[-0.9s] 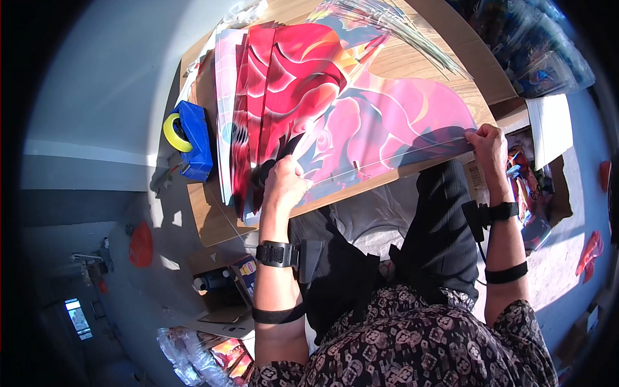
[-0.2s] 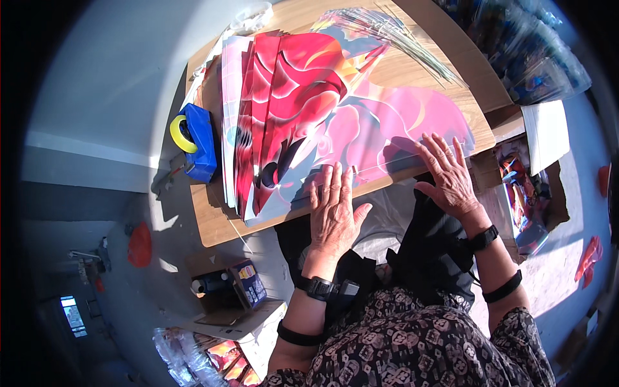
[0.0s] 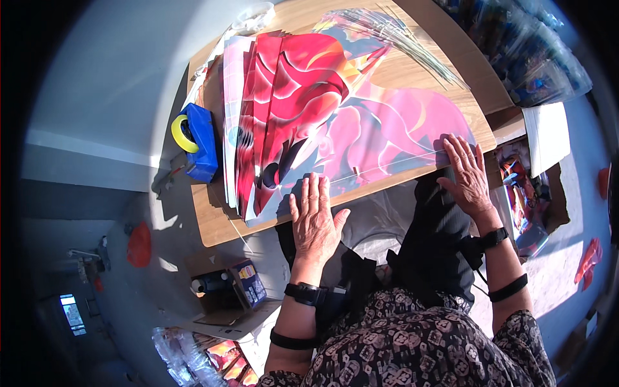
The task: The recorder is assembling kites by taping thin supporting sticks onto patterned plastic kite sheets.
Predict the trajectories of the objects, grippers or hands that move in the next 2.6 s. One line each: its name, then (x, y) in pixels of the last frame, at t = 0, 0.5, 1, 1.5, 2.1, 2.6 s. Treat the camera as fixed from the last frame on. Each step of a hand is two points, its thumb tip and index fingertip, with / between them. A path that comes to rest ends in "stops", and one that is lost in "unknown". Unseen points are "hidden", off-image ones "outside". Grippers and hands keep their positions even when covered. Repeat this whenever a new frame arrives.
strip of clear tape: hidden (204, 176) (193, 154) (194, 167) (184, 165) (189, 159)
left hand: (344, 211)/(323, 177) (211, 186)/(210, 186) (198, 159)/(197, 158) (196, 172)/(198, 175) (181, 174)/(172, 175) (191, 166)/(183, 164)
right hand: (441, 181)/(447, 140) (410, 147)/(414, 123) (388, 142)/(396, 122) (386, 141)/(393, 126) stops

